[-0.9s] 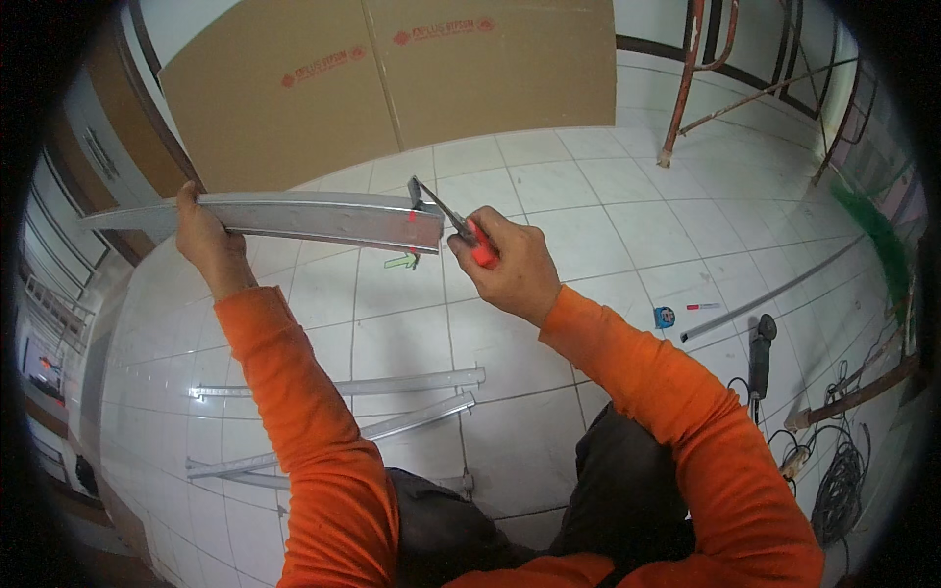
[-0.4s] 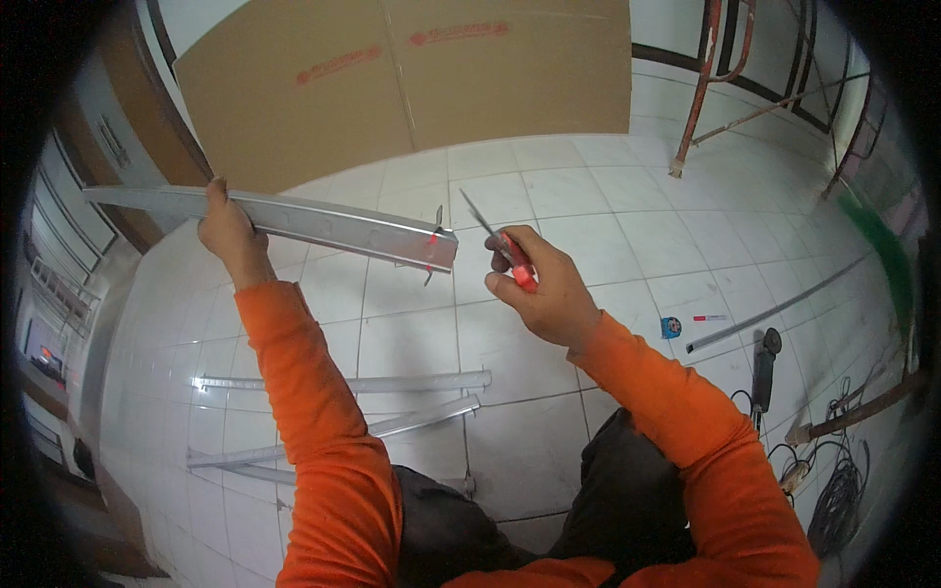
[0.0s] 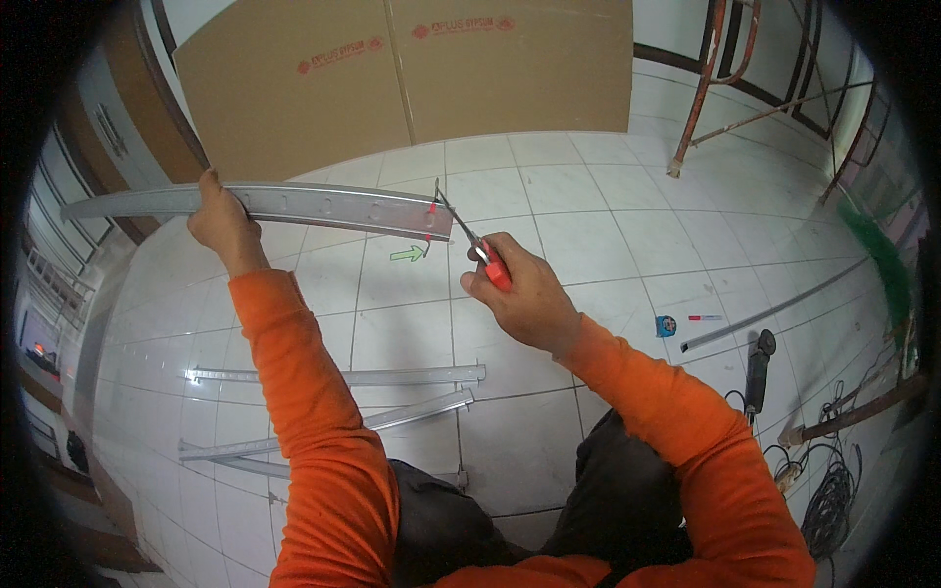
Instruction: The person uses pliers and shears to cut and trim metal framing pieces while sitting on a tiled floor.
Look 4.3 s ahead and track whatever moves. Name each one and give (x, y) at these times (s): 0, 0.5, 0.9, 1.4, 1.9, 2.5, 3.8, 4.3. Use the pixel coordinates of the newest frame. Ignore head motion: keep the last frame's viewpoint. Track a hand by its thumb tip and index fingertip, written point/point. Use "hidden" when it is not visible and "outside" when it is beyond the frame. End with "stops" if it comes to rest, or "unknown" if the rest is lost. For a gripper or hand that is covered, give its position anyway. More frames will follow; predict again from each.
silver metal framing channel: (279, 203) (276, 200) (274, 205) (269, 209) (283, 199) (308, 198) (254, 196) (279, 195)
red-handled metal shears: (482, 250) (477, 243) (502, 217) (413, 232) (430, 230) (508, 202) (511, 186) (486, 188)
left hand: (210, 169)/(220, 183) (205, 172)/(221, 186) (201, 177)/(213, 182) (232, 170)/(240, 175) (252, 161)/(260, 171) (272, 165)/(275, 179) (215, 188)/(201, 215) (248, 175)/(208, 204)
right hand: (469, 278)/(484, 259) (462, 266)/(481, 259) (478, 237)/(488, 232) (421, 287)/(407, 261) (429, 286)/(413, 260) (487, 225)/(471, 223) (506, 205)/(515, 171) (490, 217)/(497, 185)

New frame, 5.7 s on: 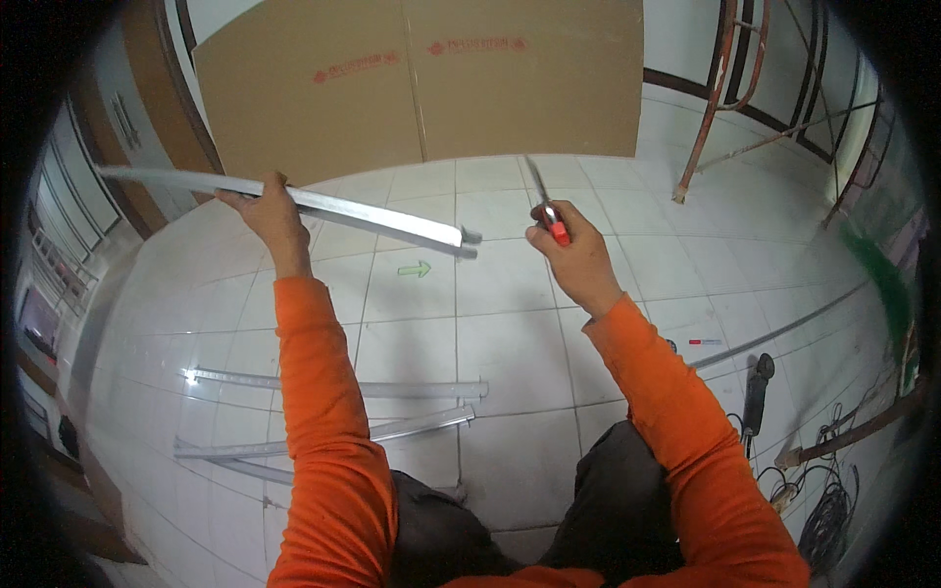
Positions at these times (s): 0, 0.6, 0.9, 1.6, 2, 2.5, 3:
silver metal framing channel: (294, 197) (280, 126) (399, 113) (501, 207) (517, 245) (509, 254) (353, 297)
red-handled metal shears: (550, 213) (569, 200) (540, 196) (534, 226) (574, 234) (620, 244) (659, 254)
left hand: (277, 175)/(216, 194) (308, 158)/(264, 144) (281, 159)/(288, 124) (376, 115)/(361, 103) (452, 117)/(515, 114) (448, 129)/(505, 144) (345, 285)/(336, 280)
right hand: (530, 231)/(541, 218) (558, 216)/(582, 173) (556, 197)/(586, 158) (491, 201)/(519, 179) (482, 55)/(488, 71) (498, 82)/(497, 91) (627, 268)/(629, 257)

